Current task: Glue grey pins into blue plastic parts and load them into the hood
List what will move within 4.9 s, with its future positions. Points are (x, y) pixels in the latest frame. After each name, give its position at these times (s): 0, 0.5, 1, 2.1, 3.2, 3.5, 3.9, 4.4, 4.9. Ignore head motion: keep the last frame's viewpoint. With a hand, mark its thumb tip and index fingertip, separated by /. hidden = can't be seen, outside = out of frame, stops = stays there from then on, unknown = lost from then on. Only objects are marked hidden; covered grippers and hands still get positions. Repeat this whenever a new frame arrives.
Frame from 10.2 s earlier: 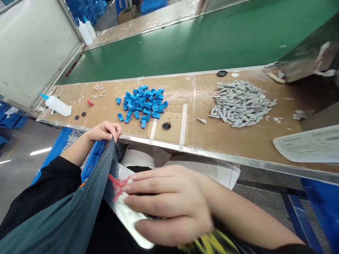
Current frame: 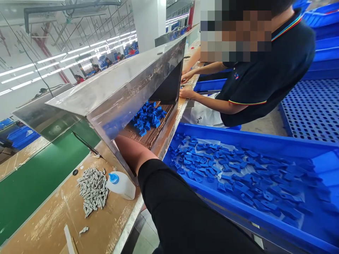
blue plastic part: hidden hidden hidden (50, 253) (58, 233) (62, 234) (56, 238) (57, 239) (59, 248)
small grey pin: (84, 230) (84, 230) (84, 230) (62, 252) hidden hidden (54, 234) (53, 242) (66, 239)

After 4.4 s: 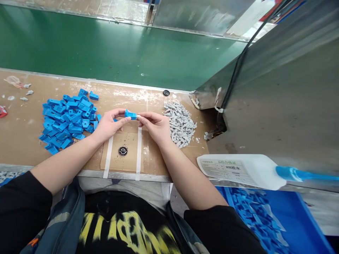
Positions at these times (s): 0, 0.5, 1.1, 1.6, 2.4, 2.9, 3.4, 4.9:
blue plastic part: (131, 115) (126, 121) (126, 122) (142, 110) stops
small grey pin: (138, 117) (133, 122) (133, 123) (139, 116) stops
blue plastic part: hidden hidden hidden (122, 116) (125, 119) (130, 123) (132, 130) (128, 128)
small grey pin: hidden hidden hidden (167, 106) (127, 156) (133, 145) (138, 133) (133, 132)
left hand: (132, 119)/(130, 114) (128, 126)/(126, 123) (129, 127)/(126, 125) (125, 119)/(128, 110) (128, 120)/(123, 128) (133, 128)/(132, 127) (135, 136)/(134, 130) (129, 135)/(128, 123)
right hand: (138, 117)/(137, 118) (134, 125)/(135, 127) (133, 125)/(135, 128) (162, 107)/(161, 105) (130, 149)/(132, 151) (123, 157)/(126, 158) (144, 128)/(149, 126) (133, 131)/(135, 135)

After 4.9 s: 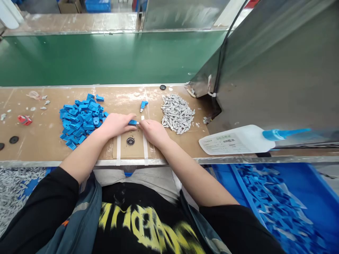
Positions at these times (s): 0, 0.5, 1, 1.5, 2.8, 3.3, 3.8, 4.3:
blue plastic part: (133, 123) (134, 109) stops
small grey pin: (138, 124) (137, 115) stops
blue plastic part: hidden (114, 115) (132, 114) (132, 114) (137, 120) stops
small grey pin: hidden hidden (157, 119) (147, 119) (148, 123) (150, 119) (145, 121) (142, 121)
left hand: (135, 127)/(133, 118) (115, 116)/(114, 118) (135, 115)/(135, 112) (135, 118)/(136, 111) (139, 122)/(138, 117) (138, 120)/(137, 116) (139, 122)/(138, 115) (139, 123)/(137, 117)
right hand: (138, 125)/(140, 128) (167, 117)/(167, 119) (158, 119)/(160, 119) (147, 122)/(145, 120) (148, 126)/(151, 124) (151, 121)/(154, 120) (146, 124)/(152, 122) (142, 123)/(140, 123)

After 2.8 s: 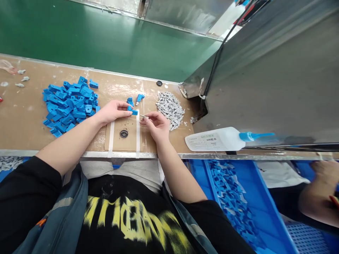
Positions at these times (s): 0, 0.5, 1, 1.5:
small grey pin: (144, 116) (146, 112) (141, 114) (136, 114)
right hand: (144, 118)/(146, 117) (148, 114)/(149, 113) (142, 117)/(147, 115) (136, 116)/(134, 116)

